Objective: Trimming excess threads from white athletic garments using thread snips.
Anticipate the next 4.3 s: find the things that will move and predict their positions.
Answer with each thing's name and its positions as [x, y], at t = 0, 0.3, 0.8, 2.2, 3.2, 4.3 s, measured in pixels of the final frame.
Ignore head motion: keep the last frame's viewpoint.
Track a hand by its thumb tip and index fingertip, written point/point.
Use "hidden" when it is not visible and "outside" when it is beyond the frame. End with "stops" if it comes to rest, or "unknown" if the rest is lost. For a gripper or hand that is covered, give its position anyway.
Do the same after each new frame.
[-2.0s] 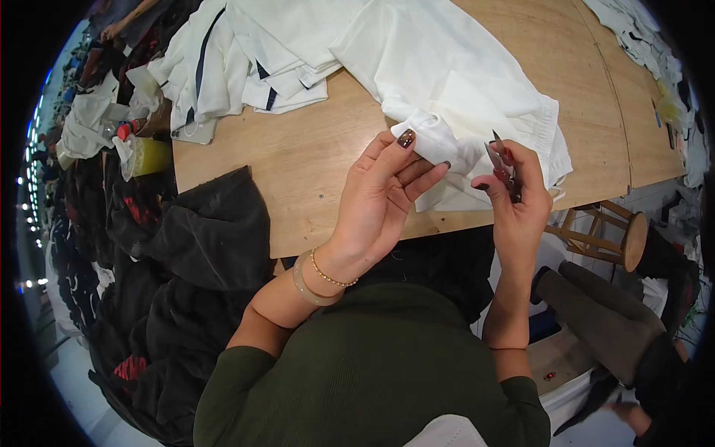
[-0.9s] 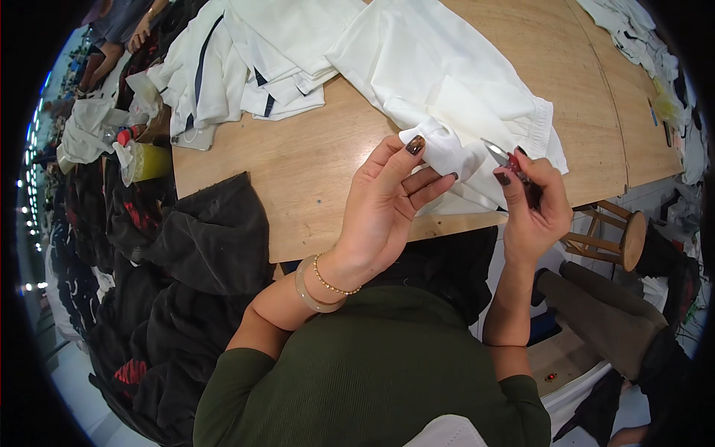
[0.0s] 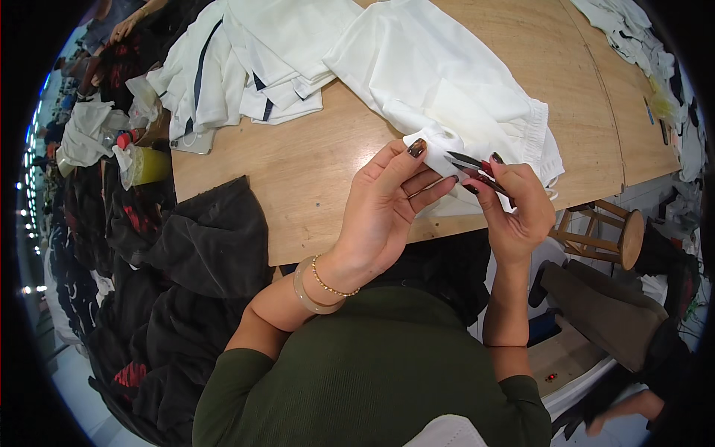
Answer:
red thread snips: [477, 170] [501, 164] [518, 125] hidden [528, 155] [538, 178]
white shorts with navy trim: [447, 98] [448, 94] [447, 103] [542, 130] [537, 6] [537, 6]
left hand: [413, 146]/[426, 146] [399, 145]/[410, 137] [402, 141]/[410, 148] [359, 126]/[363, 110] [352, 137]/[342, 112] [352, 73]/[332, 46]
right hand: [467, 180]/[491, 161] [456, 172]/[479, 149] [500, 127]/[488, 133] unknown

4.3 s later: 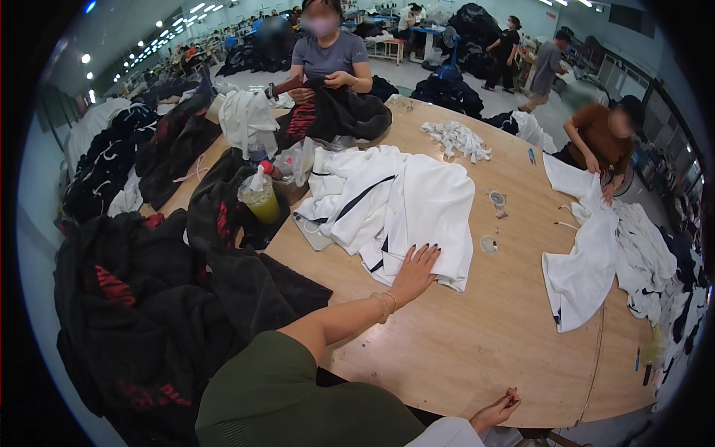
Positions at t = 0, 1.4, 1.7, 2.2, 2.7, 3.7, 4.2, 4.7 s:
red thread snips: [511, 400] [508, 381] [512, 391] [514, 401] [503, 367] [531, 354] [560, 340] [637, 423]
white shorts with navy trim: [433, 218] [437, 225] [440, 228] [422, 322] [423, 342] [436, 353] [466, 388] [478, 427]
left hand: [435, 274]/[438, 248] [425, 254]/[433, 240] [431, 216]/[428, 224] [419, 384]/[449, 363] [441, 291]/[458, 282] [477, 326]/[473, 321] [483, 317]/[483, 306] [400, 283]/[402, 258]
right hand: [511, 396]/[511, 390] [503, 379]/[508, 375] [511, 387]/[511, 384] [513, 397]/[515, 392] [499, 362]/[500, 353] [523, 347]/[518, 336] [535, 355]/[531, 340] [613, 432]/[617, 411]

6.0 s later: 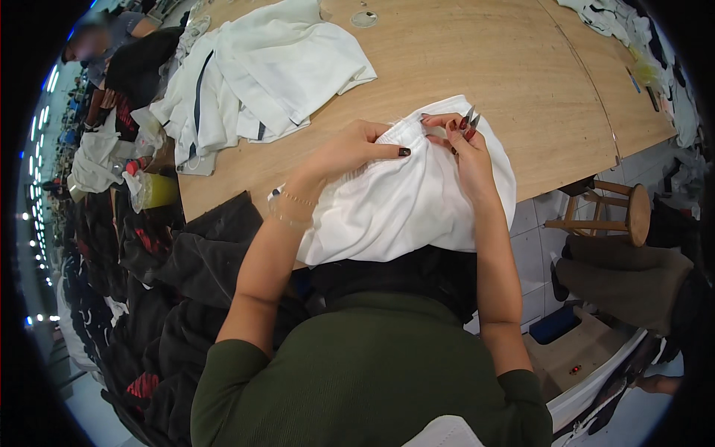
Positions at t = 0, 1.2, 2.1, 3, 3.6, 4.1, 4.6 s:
red thread snips: [468, 125] [459, 173] [486, 163] [504, 147] [457, 165] stops
left hand: [398, 155]/[399, 150] [418, 163]/[422, 150] [410, 175]/[413, 164] [407, 165]/[410, 171] [408, 168]/[408, 169] stops
right hand: [446, 122]/[430, 125] [445, 178]/[469, 174] [449, 165]/[462, 136] [488, 148]/[494, 134] [445, 177]/[465, 156] stops

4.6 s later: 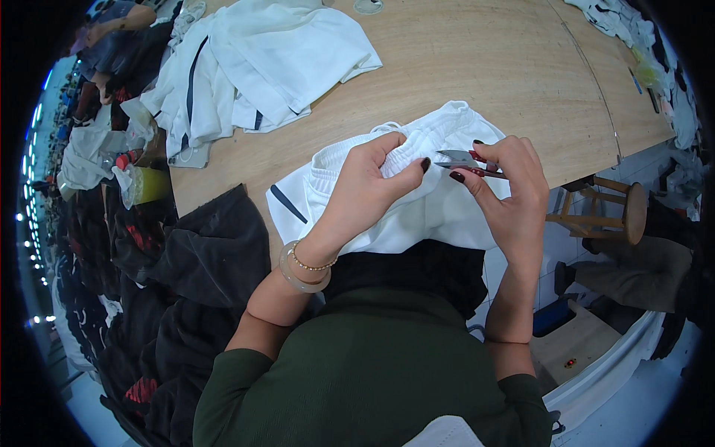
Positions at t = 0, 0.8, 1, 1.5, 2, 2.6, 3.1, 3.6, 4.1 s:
red thread snips: [468, 163] [486, 164] [552, 148] [466, 170] [494, 177] [456, 161] [441, 155] [459, 163] [472, 135]
white shorts with navy trim: [408, 196] [407, 198] [407, 197] [412, 194] [412, 195] [403, 198] [393, 198] [410, 192] [421, 190]
left hand: [424, 165]/[418, 167] [431, 168]/[438, 167] [424, 156]/[434, 160] [411, 138]/[417, 167] [421, 157]/[429, 162] [414, 169]/[417, 174] [401, 167]/[405, 171] [402, 147]/[412, 157] [407, 145]/[416, 153]
right hand: [457, 174]/[478, 154] [471, 183]/[483, 153] [533, 159]/[541, 135] [443, 154]/[441, 151] [469, 157]/[470, 151] [449, 168]/[460, 150] [435, 163]/[437, 145] [438, 170]/[431, 134] [454, 147]/[449, 145]

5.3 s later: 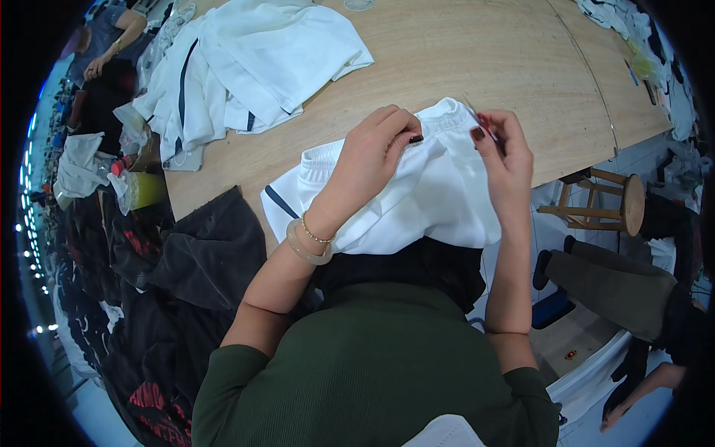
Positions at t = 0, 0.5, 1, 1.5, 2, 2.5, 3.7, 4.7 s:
red thread snips: [484, 124] [447, 145] [445, 144] [472, 132] [482, 94] [458, 119] [448, 139] [459, 151]
left hand: [411, 137]/[413, 134] [408, 131]/[411, 127] [408, 132]/[411, 129] [392, 130]/[385, 128] [408, 148]/[409, 136] [403, 143]/[407, 142] [400, 144]/[407, 143] [399, 142]/[419, 135]
right hand: [469, 133]/[473, 126] [442, 153]/[454, 140] [440, 153]/[451, 140] [454, 133]/[455, 126] [457, 96]/[453, 95] [449, 127]/[459, 118] [438, 147]/[454, 135] [452, 151]/[466, 146]

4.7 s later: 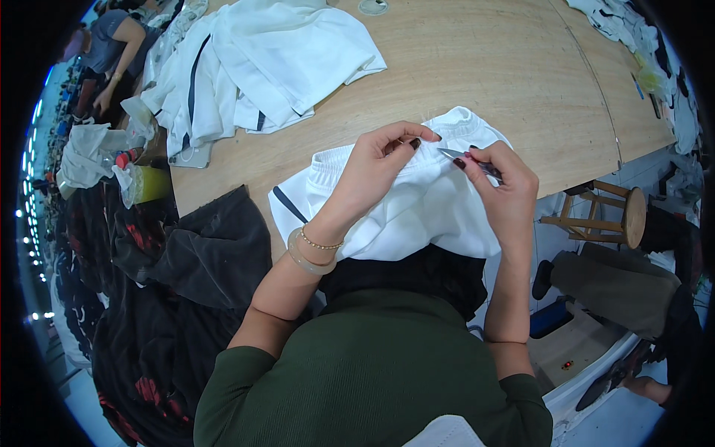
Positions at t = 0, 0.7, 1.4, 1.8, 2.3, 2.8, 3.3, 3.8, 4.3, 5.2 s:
red thread snips: [470, 161] [458, 156] [488, 122] [478, 100] [456, 161] [469, 151] [470, 149] [490, 150] [479, 155] [480, 138]
white shorts with navy trim: [408, 198] [406, 198] [405, 199] [411, 199] [409, 198] [410, 200] [409, 200] [410, 199] [414, 203] [402, 179]
left hand: [412, 149]/[431, 143] [415, 153]/[435, 131] [414, 155]/[429, 112] [418, 149]/[424, 111] [423, 149]/[426, 112] [426, 154]/[427, 108] [425, 158]/[429, 107] [427, 160]/[431, 113] [404, 178]/[410, 151] [389, 162]/[401, 147]
right hand: [463, 161]/[477, 157] [452, 160]/[465, 154] [471, 135]/[475, 129] [460, 107]/[458, 111] [449, 153]/[452, 143] [460, 158]/[474, 144] [460, 156]/[473, 141] [484, 132]/[476, 131] [458, 179]/[457, 164] [465, 151]/[452, 140]

